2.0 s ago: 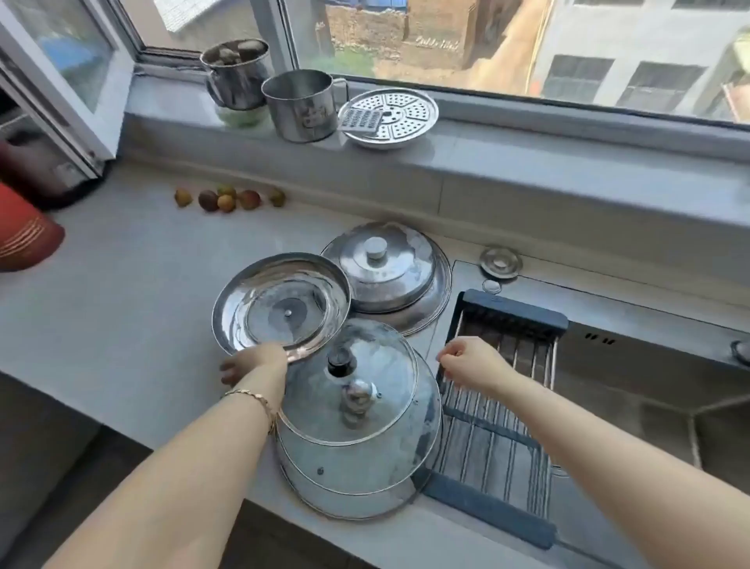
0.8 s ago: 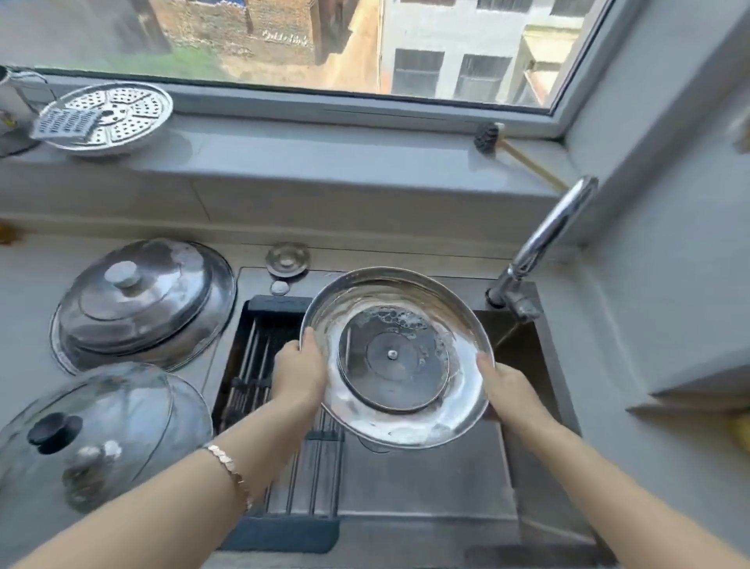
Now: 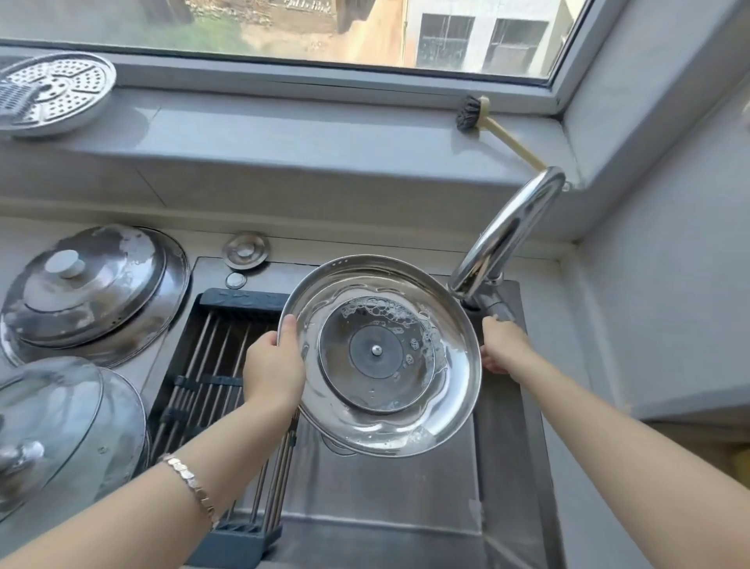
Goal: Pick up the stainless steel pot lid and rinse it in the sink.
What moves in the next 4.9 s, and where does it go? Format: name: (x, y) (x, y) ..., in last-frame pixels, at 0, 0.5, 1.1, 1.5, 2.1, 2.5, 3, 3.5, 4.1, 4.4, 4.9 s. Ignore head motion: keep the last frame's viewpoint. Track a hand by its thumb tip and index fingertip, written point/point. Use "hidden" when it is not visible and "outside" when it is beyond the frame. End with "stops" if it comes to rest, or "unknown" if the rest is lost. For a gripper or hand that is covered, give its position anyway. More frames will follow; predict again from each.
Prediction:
stainless steel pot lid with glass center and dark knob: (380, 354) (384, 357) (389, 390) (410, 403) (399, 391) (415, 413) (372, 410) (343, 396) (394, 408) (397, 396) (371, 372)
left hand: (285, 313)/(284, 354) (291, 312)/(288, 354) (298, 333)/(295, 383) (308, 336)/(308, 387) (303, 336)/(307, 384) (317, 351)/(315, 397) (309, 347)/(315, 346) (325, 312)/(336, 303) (306, 329)/(308, 367) (301, 320)/(300, 365) (276, 313)/(278, 354)
right hand: (489, 323)/(482, 341) (490, 325)/(486, 344) (361, 366)/(391, 305) (318, 390)/(335, 322) (340, 383)/(358, 314) (321, 415)/(325, 342) (397, 387)/(396, 358) (412, 421)/(411, 417) (289, 416)/(298, 344) (344, 338)/(363, 293) (385, 345)/(415, 302)

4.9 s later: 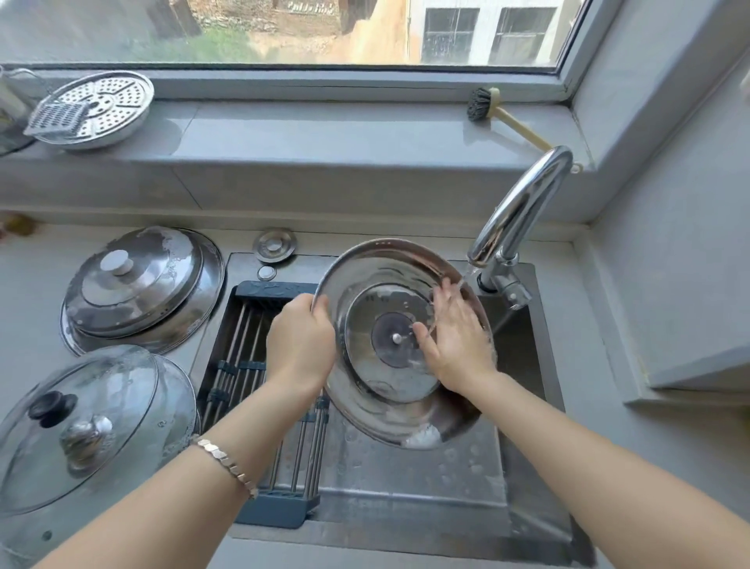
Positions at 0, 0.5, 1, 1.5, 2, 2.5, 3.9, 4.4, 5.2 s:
stainless steel pot lid with glass center and dark knob: (402, 341) (366, 277) (381, 286) (406, 397) (435, 409) (416, 381) (363, 331) (399, 362) (407, 389)
left hand: (315, 291)/(320, 326) (268, 273)/(281, 282) (287, 280)/(297, 285) (333, 385)/(348, 389) (417, 359)/(391, 408) (366, 314)/(381, 361) (283, 306)/(323, 318) (307, 302)/(356, 326) (351, 312)/(382, 340)
right hand: (411, 321)/(436, 282) (376, 396)/(377, 368) (426, 389)/(416, 357) (441, 435)/(465, 430) (446, 389)/(428, 359) (419, 286)/(439, 267) (381, 353)/(407, 315) (463, 303)/(461, 282) (403, 281)/(401, 272)

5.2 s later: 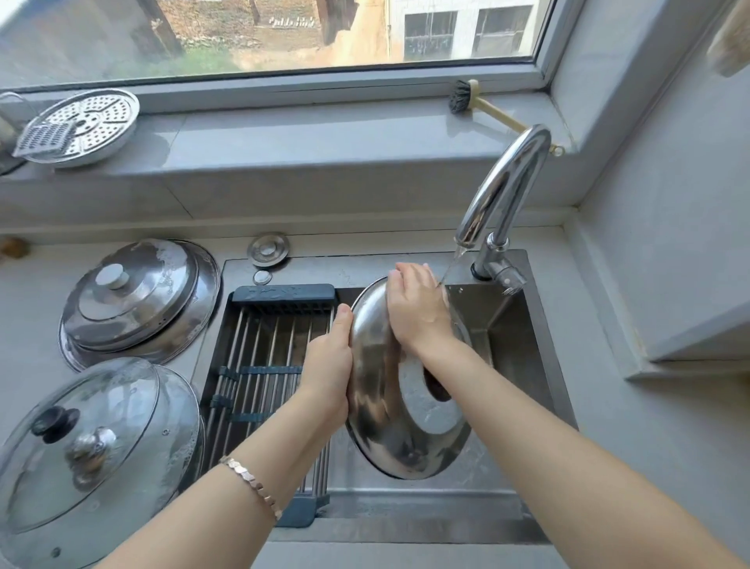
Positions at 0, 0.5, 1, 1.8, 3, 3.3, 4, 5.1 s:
stainless steel pot lid with glass center and dark knob: (407, 375) (364, 346) (369, 356) (437, 360) (397, 351) (426, 335) (403, 357) (387, 389)
left hand: (345, 303)/(379, 330) (286, 293)/(323, 307) (293, 301)/(333, 319) (334, 340)/(366, 355) (307, 291)/(323, 279) (331, 339)/(382, 352) (380, 444)/(362, 404) (309, 323)/(339, 345)
right hand: (395, 270)/(394, 263) (403, 295)/(409, 286) (402, 298)/(403, 317) (513, 307)/(497, 332) (494, 329)/(435, 350) (479, 242)/(459, 268) (485, 346)/(446, 364) (397, 381)/(412, 353)

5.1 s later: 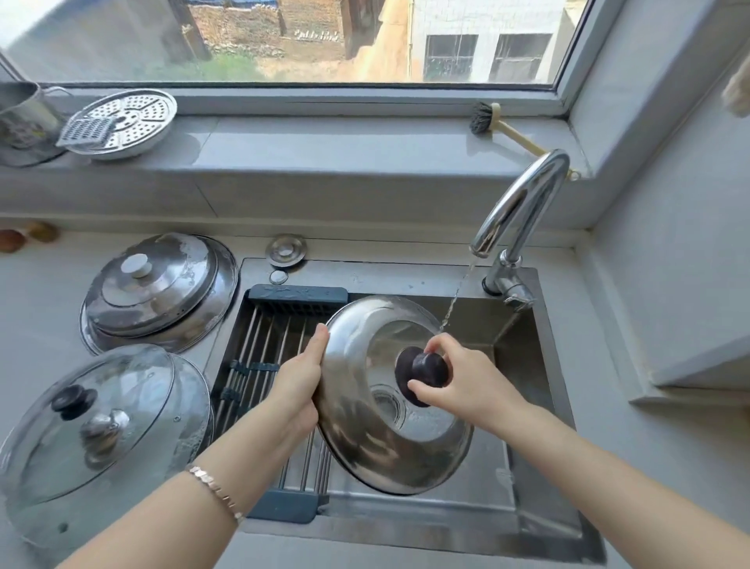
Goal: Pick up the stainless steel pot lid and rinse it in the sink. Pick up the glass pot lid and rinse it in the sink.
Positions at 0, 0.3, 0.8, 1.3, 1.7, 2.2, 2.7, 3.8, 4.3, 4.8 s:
stainless steel pot lid with glass center and dark knob: (395, 393) (406, 400) (372, 399) (314, 363) (312, 373) (298, 374) stops
glass pot lid with black knob: (88, 420) (88, 420) (88, 420) (88, 420) (88, 420) (87, 422) (152, 398) (426, 365) (437, 351) (435, 347)
left hand: (327, 323)/(353, 346) (305, 360)/(313, 369) (257, 393)/(262, 390) (164, 349)/(171, 349) (139, 355)/(144, 356) (87, 385)/(84, 381) (150, 356)/(128, 358) (353, 306)/(381, 338) (364, 292)/(386, 324) (360, 291)/(390, 320)
right hand: (408, 384)/(424, 358) (411, 374)/(430, 360) (366, 367)/(394, 362) (262, 353)/(282, 332) (264, 357)/(284, 342) (243, 365)/(260, 355) (245, 339)/(225, 373) (493, 285)/(492, 317) (515, 304)/(502, 326) (507, 302)/(521, 313)

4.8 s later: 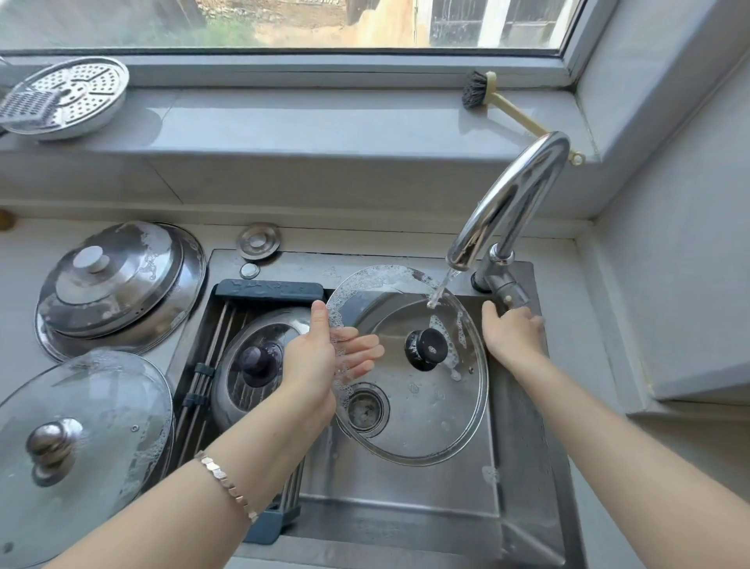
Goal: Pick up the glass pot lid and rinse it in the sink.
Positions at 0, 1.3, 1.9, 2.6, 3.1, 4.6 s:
glass pot lid with black knob: (405, 364) (414, 402) (404, 379) (377, 310) (363, 323) (422, 423)
left hand: (320, 298)/(354, 332) (334, 332)/(368, 370) (332, 316)/(364, 356) (278, 283)/(323, 305) (262, 301)/(307, 321) (401, 395)/(422, 411)
right hand: (495, 305)/(511, 316) (347, 329)/(374, 280) (411, 292)/(448, 285) (334, 383)/(319, 343) (382, 381)/(394, 323) (401, 451)/(426, 419)

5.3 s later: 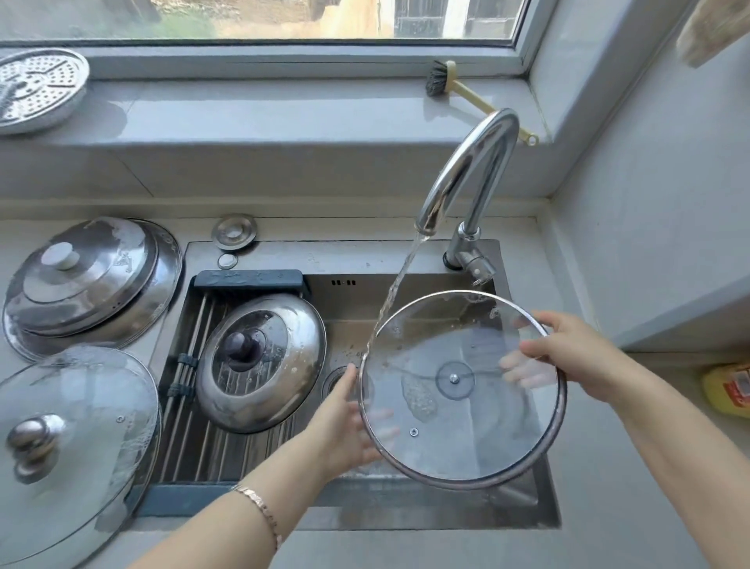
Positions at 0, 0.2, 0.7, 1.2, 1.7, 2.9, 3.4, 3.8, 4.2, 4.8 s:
glass pot lid with black knob: (462, 388) (424, 384) (400, 362) (403, 365) (420, 380) (382, 364) (391, 351) (395, 350) (341, 313) (400, 365)
left hand: (363, 366)/(385, 401) (340, 340)/(367, 354) (321, 326)/(344, 335) (327, 334)/(348, 346) (342, 340)/(360, 350) (325, 320)/(334, 326) (321, 302)/(339, 316) (324, 303)/(344, 316) (305, 259)/(315, 287) (320, 350)/(329, 363)
right hand: (521, 350)/(506, 330) (488, 363)/(477, 340) (375, 394)/(376, 332) (391, 348)/(401, 302) (349, 350)/(343, 308) (379, 318)/(416, 298) (352, 326)/(362, 270) (345, 329)/(358, 269) (410, 362)/(399, 363) (467, 312)/(463, 332)

